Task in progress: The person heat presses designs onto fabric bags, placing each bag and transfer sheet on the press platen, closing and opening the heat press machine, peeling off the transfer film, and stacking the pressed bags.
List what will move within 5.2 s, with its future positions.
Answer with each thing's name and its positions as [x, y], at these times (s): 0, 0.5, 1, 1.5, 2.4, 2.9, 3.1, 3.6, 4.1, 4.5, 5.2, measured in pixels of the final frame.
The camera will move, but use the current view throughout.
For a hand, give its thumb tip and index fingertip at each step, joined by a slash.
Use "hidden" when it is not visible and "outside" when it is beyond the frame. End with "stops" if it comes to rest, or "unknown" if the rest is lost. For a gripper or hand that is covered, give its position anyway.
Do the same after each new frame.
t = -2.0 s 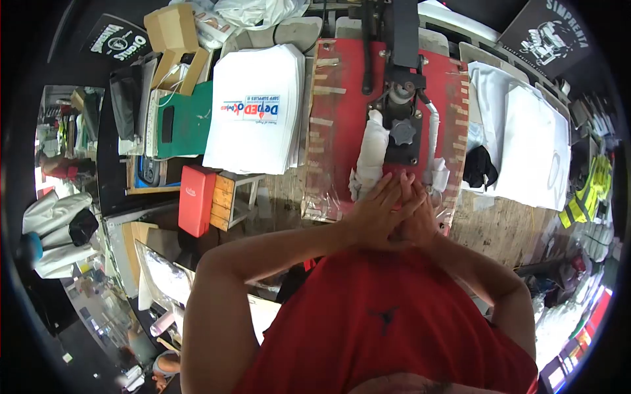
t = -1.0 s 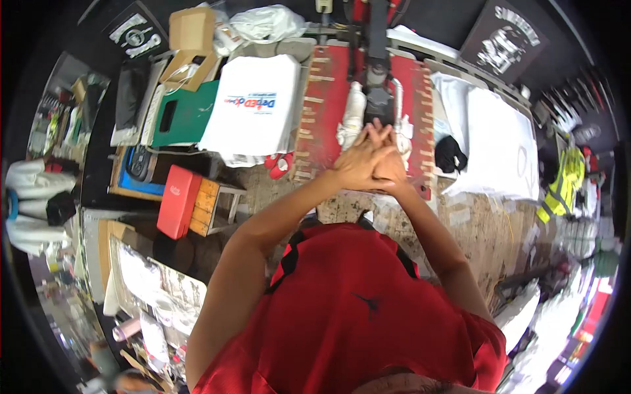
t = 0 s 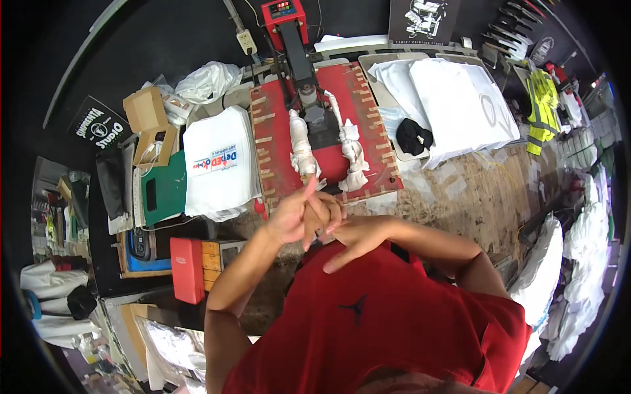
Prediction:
black cloth: [413, 137] [413, 137] [415, 133] [430, 199] [350, 142] [355, 194] [355, 178] [350, 154] [325, 187] [323, 186] [319, 182]
left hand: [305, 173]/[320, 227] [309, 168]/[317, 170] [326, 163]/[326, 166] [325, 165]/[326, 164] [240, 233]/[251, 213] [331, 200]/[334, 170] [334, 184]/[331, 156] [322, 158]/[308, 122] [309, 108]/[274, 107] [309, 108]/[278, 107] [314, 110]/[297, 121]
right hand: [331, 272]/[312, 240] [377, 138]/[376, 123] [405, 140]/[411, 126] [430, 200]/[433, 194] [365, 144]/[354, 124] [361, 168]/[343, 174] [358, 150]/[331, 151] [331, 166]/[333, 144] [321, 197]/[308, 167] [316, 195]/[305, 163] [316, 195]/[314, 162]

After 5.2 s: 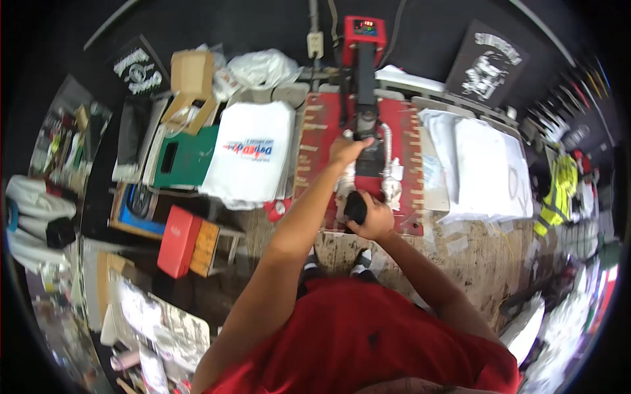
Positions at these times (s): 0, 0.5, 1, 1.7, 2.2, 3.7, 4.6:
black cloth: [355, 207] [355, 206] [357, 205] [359, 203] [370, 203] [406, 262] [378, 210]
red heat press with wrapped handle: [365, 158] [372, 159] [374, 152] [374, 167] [374, 171] [369, 152] [369, 152]
left hand: [370, 138]/[348, 141] [372, 138]/[353, 139] [372, 137]/[358, 137] [382, 143]/[363, 132] [371, 152]/[355, 142] [317, 246]/[315, 247] [312, 247]/[311, 250]
right hand: [350, 218]/[359, 187] [352, 217]/[366, 194] [350, 215]/[364, 191] [356, 219]/[370, 201] [364, 220]/[383, 193] [407, 262]/[405, 255] [380, 193]/[382, 180]

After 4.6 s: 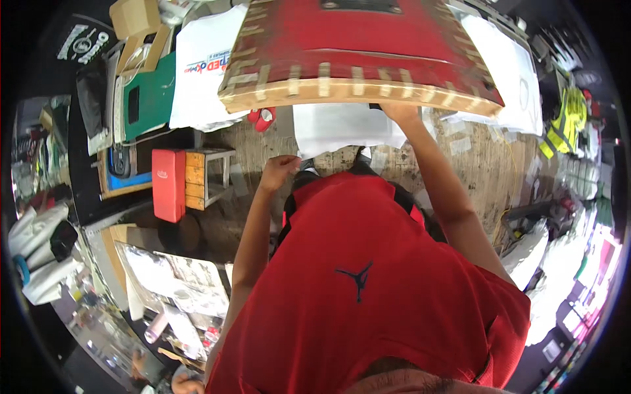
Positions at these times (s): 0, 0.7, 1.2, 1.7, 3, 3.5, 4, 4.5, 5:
black cloth: [375, 105] [379, 113] [382, 119] hidden [350, 115] [309, 71] [317, 77] [348, 70] [425, 110]
white fabric bag with printed logo: [347, 126] [347, 126] [347, 126] [347, 126] [347, 126] [347, 126] [347, 126] [344, 83] [343, 83]
clear logo transfer film: hidden hidden hidden [363, 82] [363, 82] [363, 82] [363, 82] [360, 87] [392, 88]
left hand: [299, 157]/[299, 160] [311, 157]/[310, 160] [326, 152]/[324, 157] [333, 145]/[330, 149] [313, 135]/[310, 127] [315, 122]/[301, 106] [309, 114]/[304, 102] [298, 133]/[299, 127] [306, 155]/[304, 155]
right hand: [375, 85]/[376, 70] [272, 98]/[269, 87] [369, 82]/[370, 72] [371, 65]/[372, 63] [335, 92]/[339, 87] [287, 64]/[291, 58] [312, 104]/[304, 85] [346, 86]/[344, 74] [434, 100]/[440, 98]

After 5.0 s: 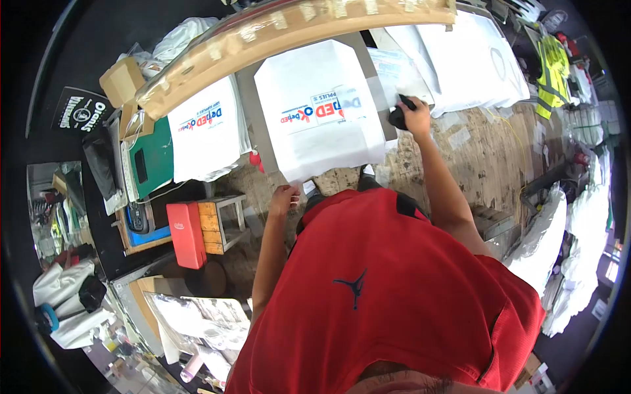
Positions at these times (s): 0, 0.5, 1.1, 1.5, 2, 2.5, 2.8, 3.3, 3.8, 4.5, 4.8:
black cloth: [400, 113] [423, 191] [409, 86] stops
white fabric bag with printed logo: [318, 110] [324, 111] [331, 108] [275, 121] [197, 135] [198, 131] [200, 127] [204, 121] stops
clear logo transfer film: [355, 102] [406, 152] hidden hidden hidden hidden hidden hidden hidden hidden hidden
left hand: [296, 184]/[296, 185] [309, 180]/[313, 176] [311, 170]/[306, 170] [223, 150]/[235, 160] [181, 171]/[187, 178] [191, 180]/[199, 183] [189, 162]/[191, 178] [200, 153]/[214, 157] [271, 195]/[273, 201] [309, 222]/[306, 222] [336, 196]/[335, 197]
right hand: [401, 100]/[407, 97] [422, 176]/[423, 180] [410, 87]/[429, 72] [385, 155]/[396, 152] [356, 192]/[366, 194] [371, 194]/[380, 199] [375, 182]/[382, 188] [407, 190]/[407, 192] [448, 115]/[448, 119] [448, 90]/[451, 86] [491, 85]/[491, 80]

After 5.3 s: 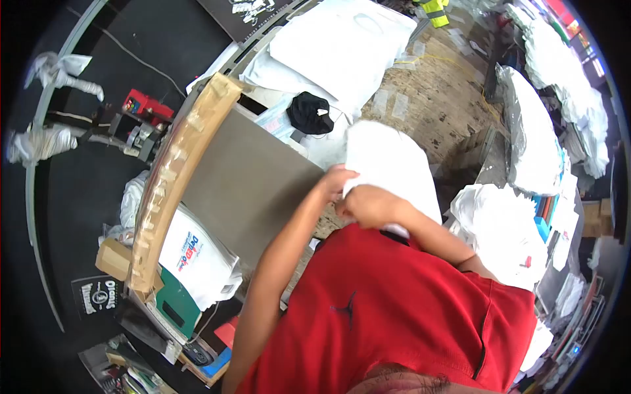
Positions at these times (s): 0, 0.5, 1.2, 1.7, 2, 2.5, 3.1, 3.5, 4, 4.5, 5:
plain white fabric bag: [391, 175] [279, 185] [262, 202] [252, 191] [254, 192] [250, 188] [252, 185] [253, 190] [259, 193] [256, 198] [252, 198]
left hand: [357, 168]/[363, 168] [253, 216]/[248, 209] [248, 243]/[245, 247] [226, 225]/[225, 231] [230, 231]/[228, 235] [226, 227]/[226, 233] [239, 214]/[231, 211] [266, 174]/[244, 164] [271, 175]/[239, 157] [236, 199]/[206, 204] [225, 221]/[222, 226]
right hand: [354, 216]/[348, 215] [344, 173]/[349, 169] [295, 182]/[302, 172] [271, 167]/[275, 157] [274, 170]/[282, 156] [271, 167]/[278, 155] [270, 165]/[278, 155] [259, 158]/[268, 151] [263, 154]/[264, 146] [276, 208]/[256, 166] [278, 207]/[251, 169]

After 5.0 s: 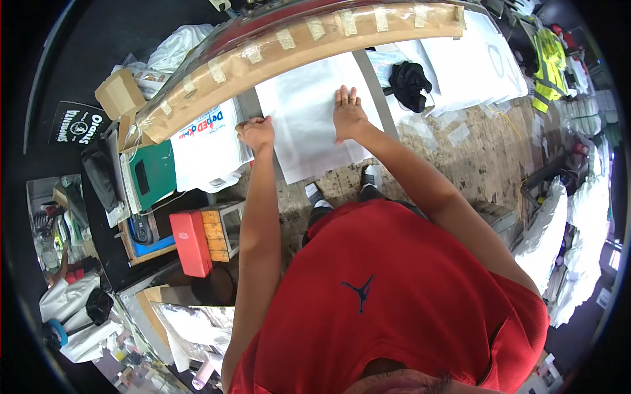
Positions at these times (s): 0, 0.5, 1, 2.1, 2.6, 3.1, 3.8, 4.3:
red heat press with wrapped handle: [286, 41] [286, 41] [313, 48] [304, 105] [304, 109] [303, 104] [312, 84] [312, 93]
plain white fabric bag: [313, 114] [316, 111] [323, 124] hidden hidden hidden hidden hidden
clear logo transfer film: hidden hidden hidden [384, 61] [381, 60] [386, 54] [308, 97] [349, 80]
right hand: [339, 141]/[340, 89] [338, 138]/[331, 91] [338, 142]/[329, 127] [411, 74]/[416, 73] [394, 67]/[402, 56] [402, 56]/[401, 55] [334, 99]/[338, 95] [419, 35]/[427, 33]

